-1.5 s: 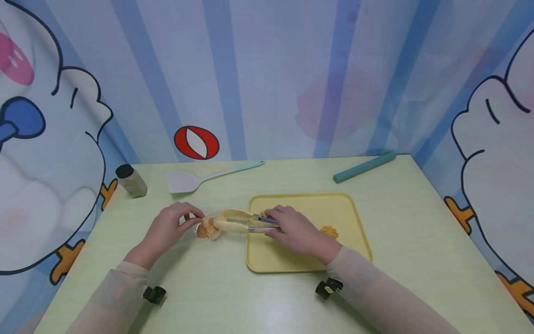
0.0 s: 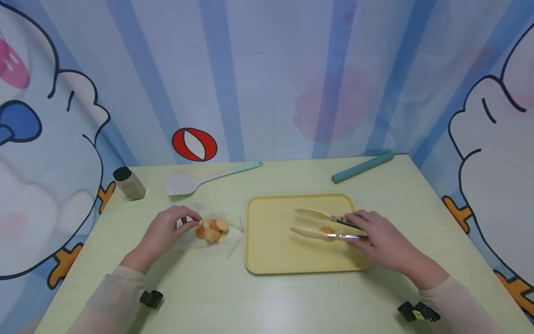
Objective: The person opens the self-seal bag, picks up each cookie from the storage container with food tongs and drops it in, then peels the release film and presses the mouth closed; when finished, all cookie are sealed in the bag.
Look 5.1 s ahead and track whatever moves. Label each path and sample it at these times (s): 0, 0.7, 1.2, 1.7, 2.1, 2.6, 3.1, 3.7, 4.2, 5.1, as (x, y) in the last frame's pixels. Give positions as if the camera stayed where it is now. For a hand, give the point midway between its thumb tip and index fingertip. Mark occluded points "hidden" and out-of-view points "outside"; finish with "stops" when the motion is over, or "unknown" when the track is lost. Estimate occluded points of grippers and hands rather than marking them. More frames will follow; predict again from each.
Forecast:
yellow food tongs: (334, 228) (366, 237) (368, 239) (367, 240) (358, 239) (332, 235) (289, 234) (261, 227) (250, 223) (287, 225)
flower-shaped orange cookie: (328, 232) (328, 232) (328, 232) (327, 233) (319, 232) (293, 232) (252, 235) (226, 226) (218, 221) (214, 225)
right hand: (338, 223) (367, 233) (367, 235) (367, 236) (360, 234) (336, 230) (295, 228) (268, 222) (258, 218) (295, 220)

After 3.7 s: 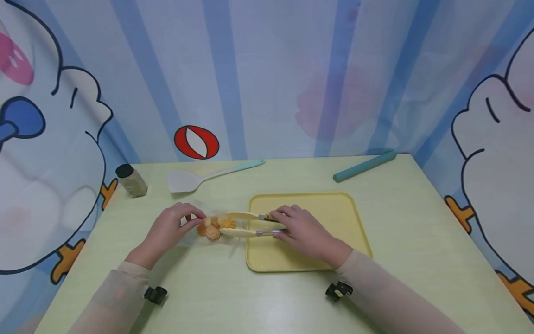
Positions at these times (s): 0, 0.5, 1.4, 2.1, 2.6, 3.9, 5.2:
yellow food tongs: (263, 225) (252, 221) (288, 223) (384, 214) (404, 216) stops
flower-shaped orange cookie: (228, 224) (219, 219) (216, 223) stops
left hand: (208, 216) (206, 214) (203, 216) (205, 216) (205, 216) (213, 217) (228, 208)
right hand: (270, 220) (260, 216) (296, 218) (382, 212) (401, 215) (349, 203) (243, 212)

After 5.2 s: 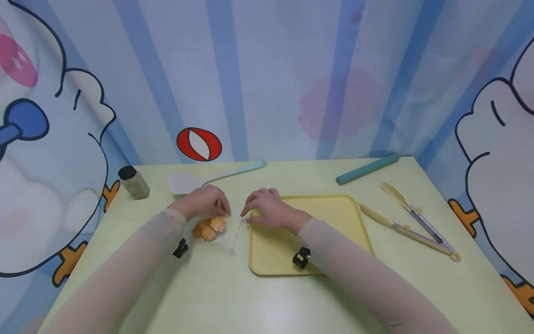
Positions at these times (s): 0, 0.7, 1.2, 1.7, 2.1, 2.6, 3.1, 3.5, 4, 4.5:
thin release film strip: (238, 233) (237, 233) (237, 232) (235, 233) (234, 232) (237, 225) (245, 228) (251, 234) (259, 250) (260, 282)
right hand: (245, 215) (239, 211) (240, 213) (240, 212) (240, 211) (248, 212) (262, 220) (269, 230) (276, 245) (282, 266)

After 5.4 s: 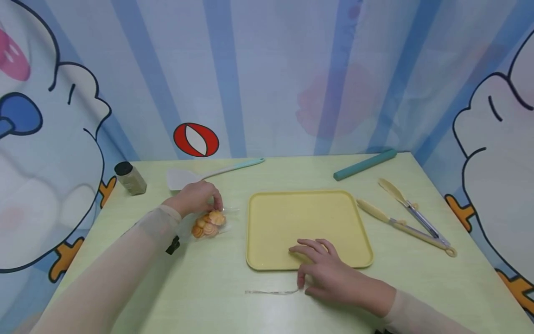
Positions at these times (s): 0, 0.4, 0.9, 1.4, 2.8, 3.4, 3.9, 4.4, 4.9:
clear self-seal bag: (213, 225) (213, 225) (213, 225) (212, 225) (205, 226) (200, 233) (199, 234) (204, 229) (209, 203)
left hand: (221, 208) (221, 208) (222, 208) (222, 203) (202, 204) (189, 211) (190, 213) (188, 205) (187, 191)
right hand: (302, 278) (309, 276) (304, 253) (295, 228) (249, 212) (230, 214) (226, 214) (231, 206) (237, 191)

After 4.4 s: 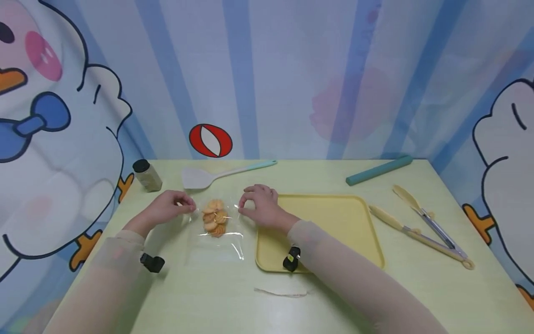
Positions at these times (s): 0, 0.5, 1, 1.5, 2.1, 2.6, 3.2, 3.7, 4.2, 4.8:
clear self-seal bag: (215, 227) (221, 203) (223, 201) (222, 204) (224, 207) (226, 209) (226, 209) (224, 209) (228, 211) (225, 224)
left hand: (200, 204) (201, 190) (198, 185) (201, 187) (202, 187) (202, 190) (205, 190) (206, 187) (216, 197) (205, 205)
right hand: (242, 206) (249, 192) (250, 187) (248, 185) (249, 186) (252, 187) (250, 192) (246, 191) (249, 196) (250, 205)

